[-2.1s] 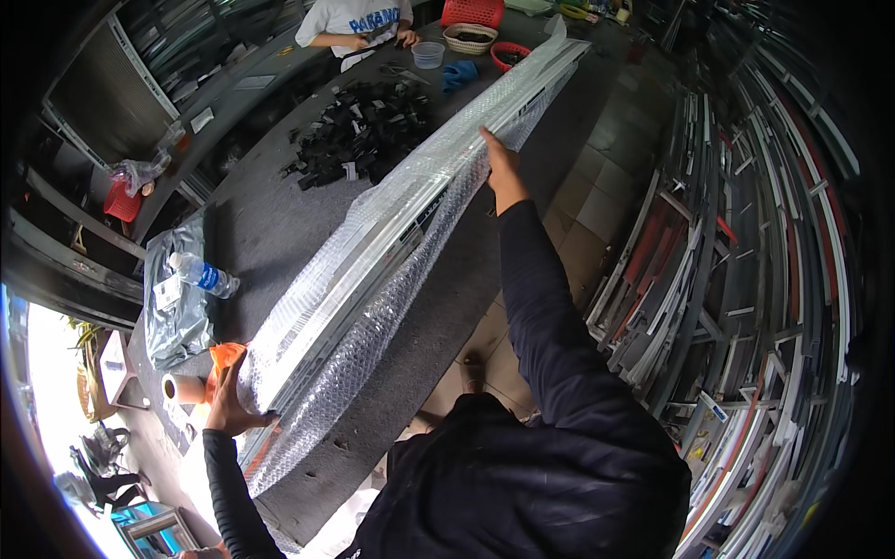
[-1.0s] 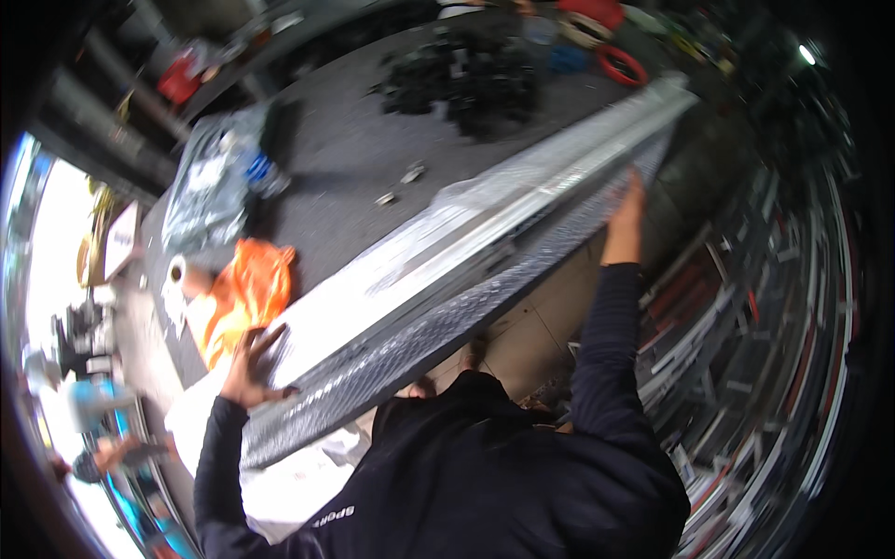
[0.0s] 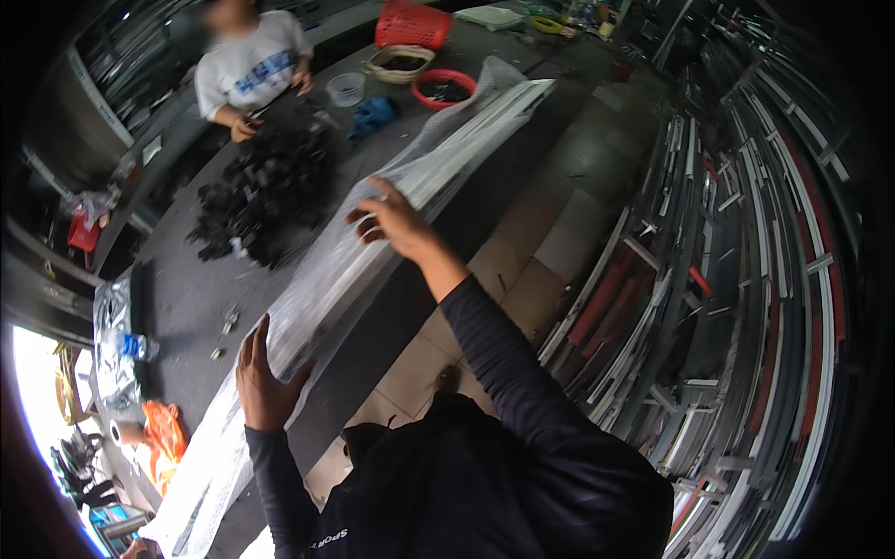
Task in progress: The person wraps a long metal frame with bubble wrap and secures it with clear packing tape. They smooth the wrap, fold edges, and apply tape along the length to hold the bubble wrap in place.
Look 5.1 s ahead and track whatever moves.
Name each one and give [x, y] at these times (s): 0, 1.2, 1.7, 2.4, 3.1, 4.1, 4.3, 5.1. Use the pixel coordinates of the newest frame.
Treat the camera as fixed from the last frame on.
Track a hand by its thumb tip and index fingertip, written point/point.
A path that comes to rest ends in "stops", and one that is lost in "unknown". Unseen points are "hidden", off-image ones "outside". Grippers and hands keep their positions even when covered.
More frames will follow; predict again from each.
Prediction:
long bubble wrap sheet: [333, 273] [467, 113] [479, 139] [458, 186] [419, 177] [319, 304] [319, 304] [195, 464]
left hand: [307, 365]/[265, 316] [499, 151]/[487, 139] [537, 122]/[500, 99] [568, 129]/[531, 101] [488, 121]/[468, 123] [442, 411]/[431, 424] [426, 476]/[423, 486] [251, 556]/outside
right hand: [359, 202]/[373, 177] [532, 129]/[523, 130] [549, 103]/[531, 111] [548, 78]/[539, 79] [525, 90]/[531, 95] [394, 227]/[370, 222] [320, 320]/[293, 321] [217, 546]/[190, 544]

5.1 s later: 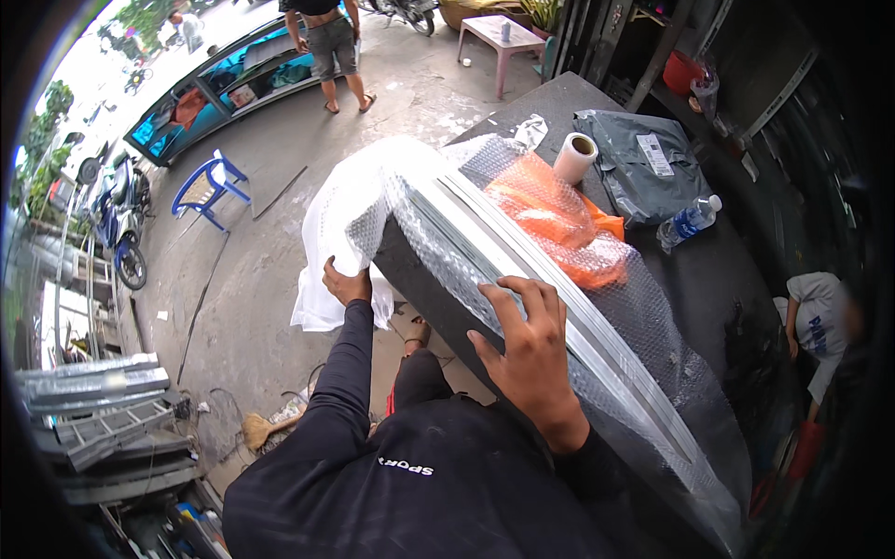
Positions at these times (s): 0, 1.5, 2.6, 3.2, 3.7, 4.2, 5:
long bubble wrap sheet: [559, 286] [469, 187] [432, 171] [446, 139] [546, 287] [589, 402] [764, 447]
left hand: [365, 257]/[330, 257] [364, 137]/[365, 129] [322, 190]/[342, 185] outside [528, 442]/[585, 435] [669, 345]/[656, 337] outside
right hand: [480, 335]/[486, 289] [492, 250]/[503, 249] [509, 260]/[523, 252] [661, 187]/[684, 180] [700, 489]/[733, 491] [664, 517]/[685, 535] unknown

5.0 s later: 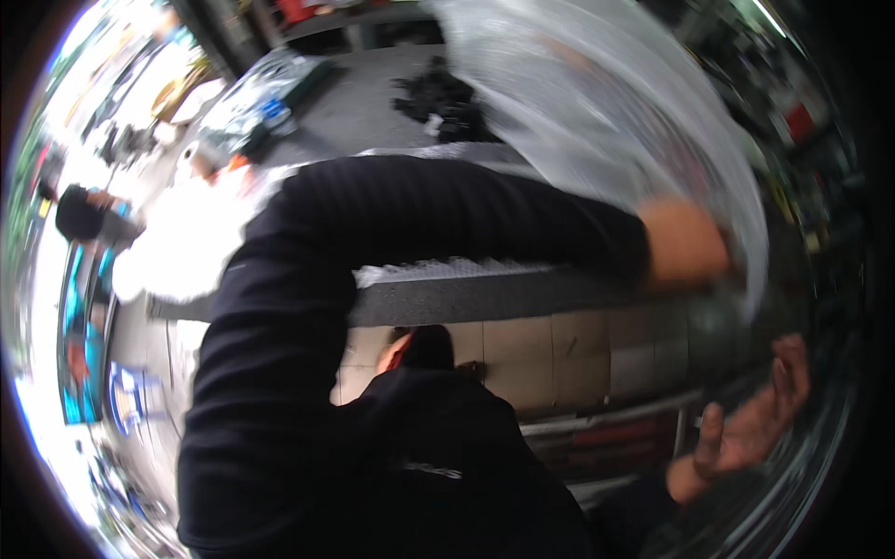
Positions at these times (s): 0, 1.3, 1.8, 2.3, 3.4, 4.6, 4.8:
long bubble wrap sheet: [587, 126] [590, 233] [693, 182] [632, 205] [672, 237] [707, 218] [704, 220]
left hand: [686, 259]/[701, 257] [680, 298]/[687, 277] [653, 218]/[620, 198] [644, 198]/[640, 180] [671, 306]/[663, 280] [698, 290]/[703, 270] [723, 267]/[726, 243]
right hand: [711, 398]/[775, 339] [639, 194]/[621, 167] [769, 184]/[769, 177] [807, 217]/[792, 196] [765, 211]/[770, 190] [753, 243]/[756, 236] [754, 252]/[755, 244]

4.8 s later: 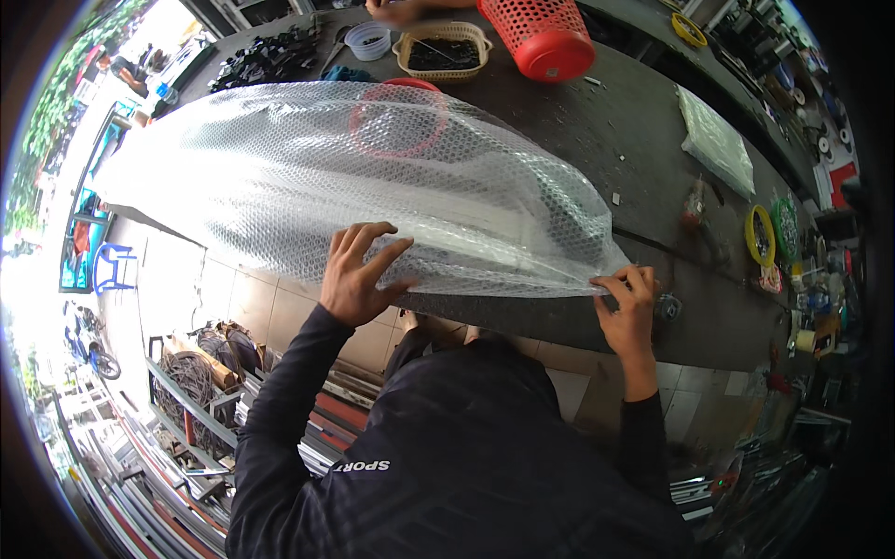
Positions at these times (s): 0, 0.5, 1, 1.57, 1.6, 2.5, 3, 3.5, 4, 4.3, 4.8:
long bubble wrap sheet: [336, 189] [278, 180] [342, 167] [314, 180] [315, 182] [303, 172] [276, 189] [269, 192] [280, 193] [287, 187] [298, 197]
left hand: [411, 279]/[406, 239] [439, 257]/[457, 217] [429, 249]/[449, 216] [451, 276]/[464, 221] [449, 274]/[464, 220] [441, 248]/[460, 224] [448, 259]/[455, 230] [457, 280]/[455, 227] [439, 279]/[441, 208] [412, 274]/[432, 191] [420, 293]/[423, 204]
right hand: [600, 299]/[597, 282] [632, 281]/[653, 254] [635, 282]/[637, 272] [638, 281]/[635, 268] [641, 283]/[641, 268] [530, 145]/[539, 129] [496, 181]/[506, 171] [489, 229]/[494, 195] [483, 229]/[491, 199] [475, 231]/[489, 202] [491, 196]/[513, 184]

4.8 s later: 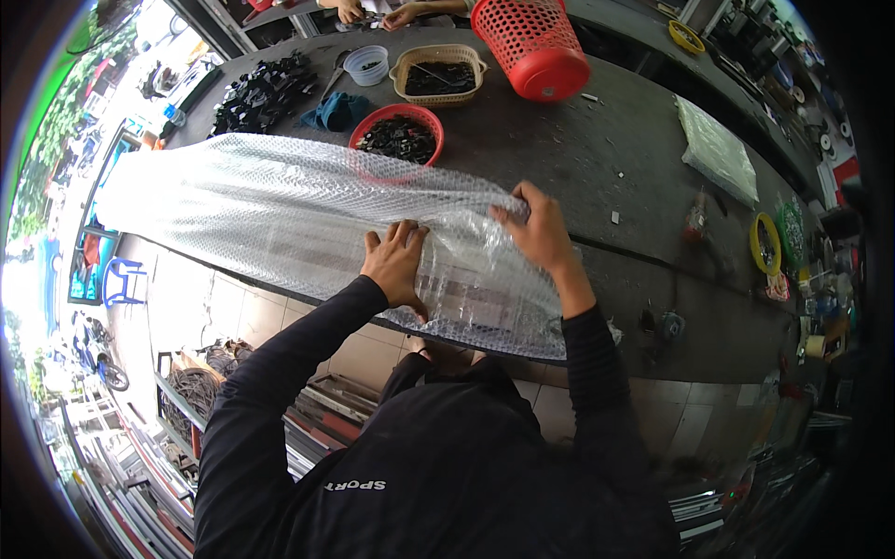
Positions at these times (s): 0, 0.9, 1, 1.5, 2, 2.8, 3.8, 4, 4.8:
long white metal frame bundle: [266, 240] [244, 246] [246, 239] [242, 242] [268, 260] [249, 248] [227, 222] [227, 220] [260, 245]
long bubble wrap sheet: [301, 224] [253, 253] [254, 248] [251, 242] [284, 246] [241, 233] [207, 211] [208, 209] [273, 242]
left hand: [421, 317]/[423, 229] [430, 314]/[429, 247] [419, 307]/[412, 236] [389, 293]/[366, 229] [268, 278]/[271, 279] [234, 260]/[249, 281] [205, 250]/[221, 230] [218, 247]/[236, 232] [284, 303]/[255, 267]
right hand: [489, 221]/[511, 207] [468, 296]/[475, 256] [470, 297]/[478, 259] [465, 298]/[478, 262] [467, 300]/[469, 237] [483, 309]/[491, 284] [474, 324]/[468, 293] [448, 311]/[450, 280] [428, 324]/[413, 303]

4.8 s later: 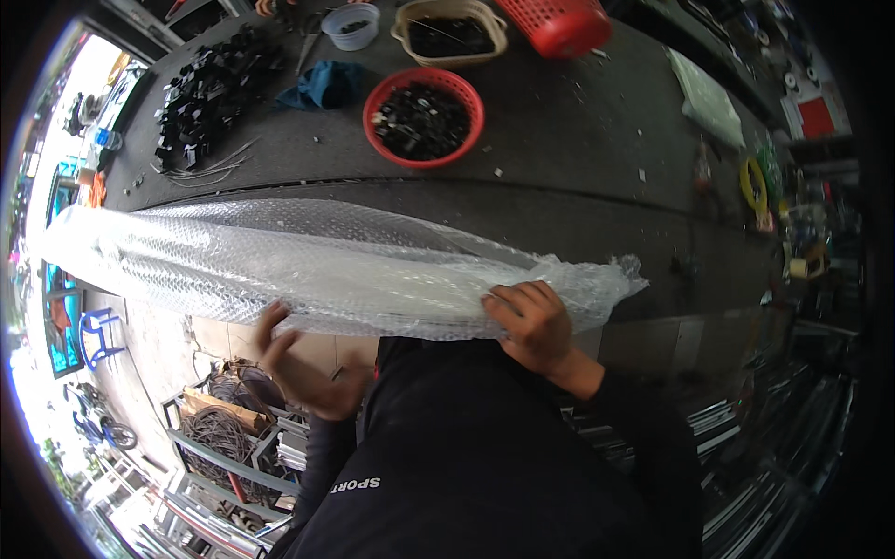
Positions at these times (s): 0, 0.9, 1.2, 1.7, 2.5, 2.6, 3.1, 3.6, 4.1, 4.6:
long white metal frame bundle: [259, 266] [239, 298] [218, 308] [218, 315] [269, 323] [268, 325] [283, 329] [268, 321] [295, 326] [269, 304]
long bubble wrap sheet: [294, 266] [265, 289] [249, 295] [255, 297] [318, 308] [311, 307] [325, 304] [318, 297] [322, 307] [294, 299]
left hand: [356, 347]/[302, 314] [455, 344]/[474, 298] [459, 333]/[477, 296] [395, 346]/[357, 339] [355, 365]/[354, 363] [359, 357]/[354, 359] [375, 349]/[380, 354] [381, 361]/[378, 363] [378, 336]/[384, 321] [381, 354]/[390, 330]
right hand: [507, 316]/[490, 298] [480, 346]/[486, 312] [497, 337]/[503, 294] [512, 301]/[519, 292] [533, 309]/[544, 293] [538, 316]/[531, 302] [532, 325]/[525, 306] [546, 340]/[519, 324] [518, 341]/[521, 326] [481, 341]/[464, 291]

